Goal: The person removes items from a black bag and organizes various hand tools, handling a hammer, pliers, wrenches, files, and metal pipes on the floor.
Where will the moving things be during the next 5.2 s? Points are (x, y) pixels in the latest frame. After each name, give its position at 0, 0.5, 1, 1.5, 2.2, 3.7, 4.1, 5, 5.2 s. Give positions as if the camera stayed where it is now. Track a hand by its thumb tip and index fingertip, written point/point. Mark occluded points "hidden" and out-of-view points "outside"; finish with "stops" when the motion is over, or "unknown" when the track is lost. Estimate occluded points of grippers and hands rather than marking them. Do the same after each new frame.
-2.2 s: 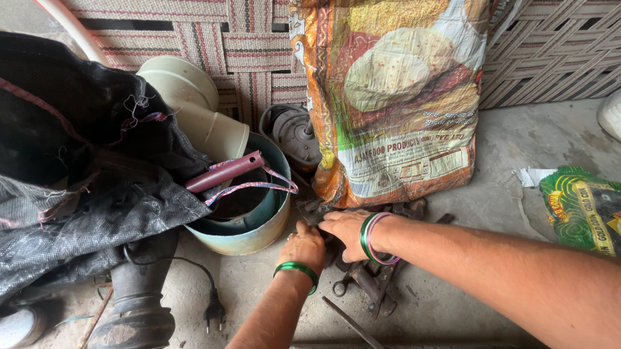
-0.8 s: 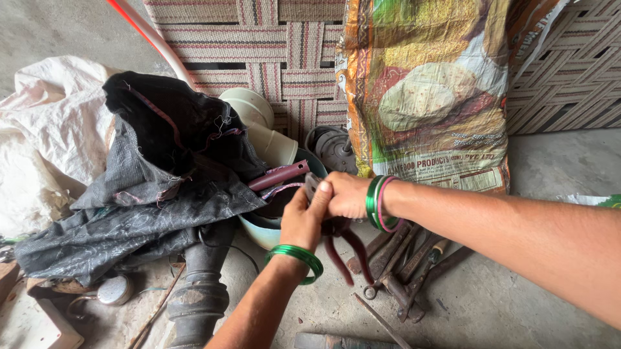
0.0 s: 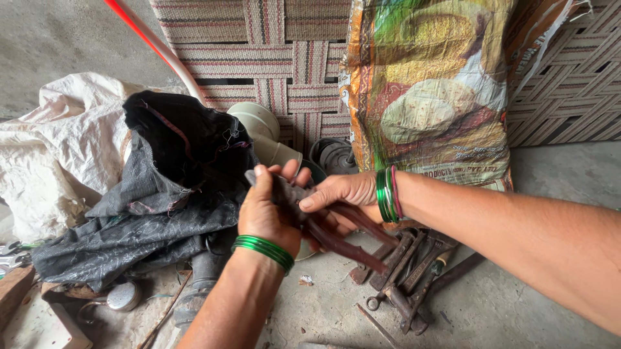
pliers with maroon handles: (309, 213) (295, 171) (281, 147) (261, 132) (220, 70) (211, 189) (205, 193) (189, 202) (185, 211)
black woven bag: (165, 189) (165, 189) (165, 189) (165, 189) (191, 192) (168, 201) (177, 203) (169, 221) (168, 231)
left hand: (260, 165)/(277, 168) (228, 119)/(232, 124) (231, 133)/(215, 104) (199, 153)/(205, 158) (163, 156)/(170, 108) (146, 164)/(162, 103) (133, 171)/(140, 114) (146, 196)/(163, 109) (159, 192)/(171, 118)
right hand: (308, 202)/(297, 214) (292, 178)/(284, 208) (277, 169)/(284, 173) (257, 162)/(255, 156) (214, 123)/(217, 104) (177, 204)/(199, 195) (223, 213)/(246, 191) (147, 221)/(162, 203) (155, 235)/(162, 218)

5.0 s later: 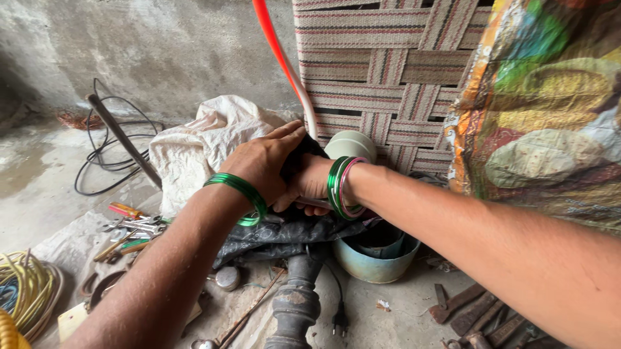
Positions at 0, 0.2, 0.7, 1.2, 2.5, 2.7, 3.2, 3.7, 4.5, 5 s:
pliers with maroon handles: (309, 203) (303, 210) (308, 198) (302, 181) hidden hidden hidden hidden hidden hidden
black woven bag: (286, 215) (284, 223) (287, 217) (276, 204) (278, 195) (285, 191) (283, 186) (295, 187) (290, 190) (291, 190)
left hand: (280, 192)/(303, 126) (288, 190)/(309, 134) (275, 175)/(262, 105) (270, 223)/(242, 242) (266, 154)/(259, 156) (274, 155)/(268, 155) (262, 137)/(261, 144) (276, 148)/(274, 156) (271, 147)/(268, 154) (272, 146)/(268, 156)
right hand: (277, 212)/(288, 200) (279, 224)/(286, 212) (289, 209)/(285, 199) (283, 180)/(290, 177) (256, 213)/(252, 204) (255, 217)/(252, 210) (265, 200)/(265, 195) (261, 214)/(259, 209) (263, 231)/(260, 225) (267, 231)/(263, 226)

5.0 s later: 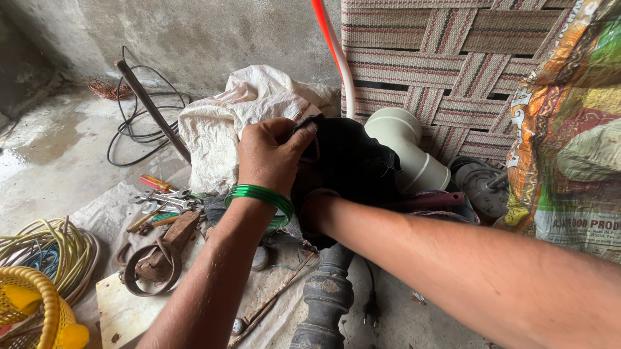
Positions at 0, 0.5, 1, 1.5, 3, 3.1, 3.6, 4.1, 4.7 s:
black woven bag: (330, 179) (331, 181) (318, 177) (321, 171) (315, 180) (315, 173) (315, 178) (299, 182) (269, 152)
left hand: (310, 128)/(305, 140) (315, 129)/(309, 136) (299, 123)/(295, 134) (297, 126)/(292, 135) (311, 176)/(294, 103) (296, 162)/(287, 92) (274, 167)/(282, 104) (260, 149)/(259, 130) (186, 115)/(175, 99)
right hand: (297, 219)/(293, 212) (295, 233)/(289, 226) (293, 199)/(284, 185) (281, 213)/(270, 200) (344, 152)/(330, 104) (357, 140)/(336, 99) (369, 144)/(362, 123) (359, 179)/(369, 171) (305, 53)/(313, 70)

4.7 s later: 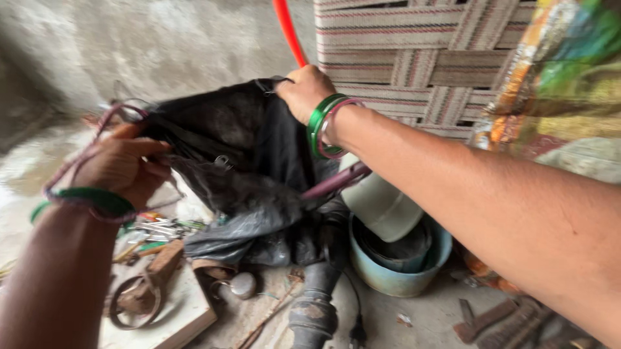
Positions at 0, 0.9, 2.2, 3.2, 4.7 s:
black woven bag: (247, 174) (268, 177) (236, 186) (232, 174) (260, 181)
pink metal pipe: (337, 181) (337, 181) (299, 195) (268, 91) (350, 220)
left hand: (169, 141)/(159, 127) (296, 178)/(275, 184) (226, 143)/(217, 143) (158, 147)/(150, 123) (256, 171)/(244, 134)
right hand: (280, 86)/(289, 101) (291, 90)/(294, 103) (283, 192)/(265, 195) (278, 123)/(267, 115) (278, 172)/(264, 157)

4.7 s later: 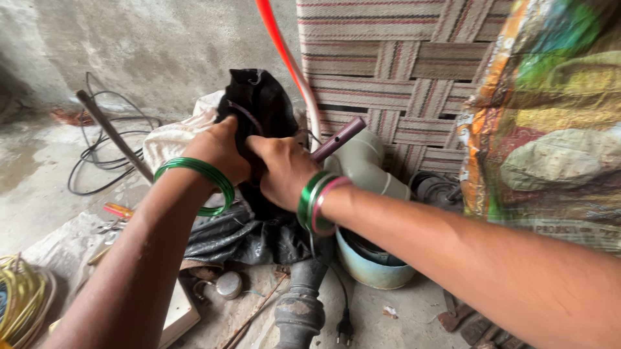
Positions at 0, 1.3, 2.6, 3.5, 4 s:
black woven bag: (252, 179) (262, 181) (284, 198) (252, 209) (263, 192)
left hand: (248, 169)/(235, 131) (231, 153)/(222, 103) (278, 156)/(273, 99) (319, 148)/(310, 107) (360, 157)/(356, 117)
right hand: (271, 169)/(256, 155) (252, 225)/(254, 228) (292, 135)/(290, 115) (313, 138)/(314, 111) (363, 149)/(359, 124)

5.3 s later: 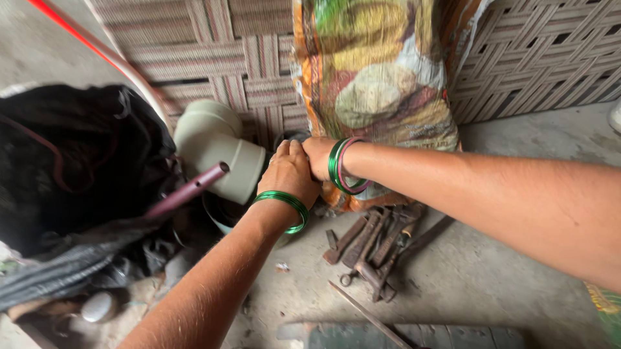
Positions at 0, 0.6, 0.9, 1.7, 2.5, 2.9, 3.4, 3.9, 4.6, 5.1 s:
bunch of rusty iron tools: (352, 239) (352, 239) (352, 239) (352, 239) (352, 239) (352, 239) (339, 248) (334, 248) (316, 257) (289, 257)
left hand: (321, 180)/(298, 148) (345, 238)/(315, 199) (354, 253)/(325, 214) (364, 287)/(333, 244) (344, 272)/(330, 243) (344, 271)/(331, 250) (328, 261)/(333, 248) (328, 258)/(324, 259) (310, 254)/(316, 258) (283, 248)/(288, 251)
right hand: (314, 173)/(311, 164) (337, 234)/(329, 214) (352, 251)/(335, 223) (357, 269)/(334, 246) (355, 261)/(337, 241) (352, 264)/(330, 244) (349, 256)/(325, 235) (348, 275)/(332, 251) (324, 281)/(334, 265) (293, 288)/(309, 268)

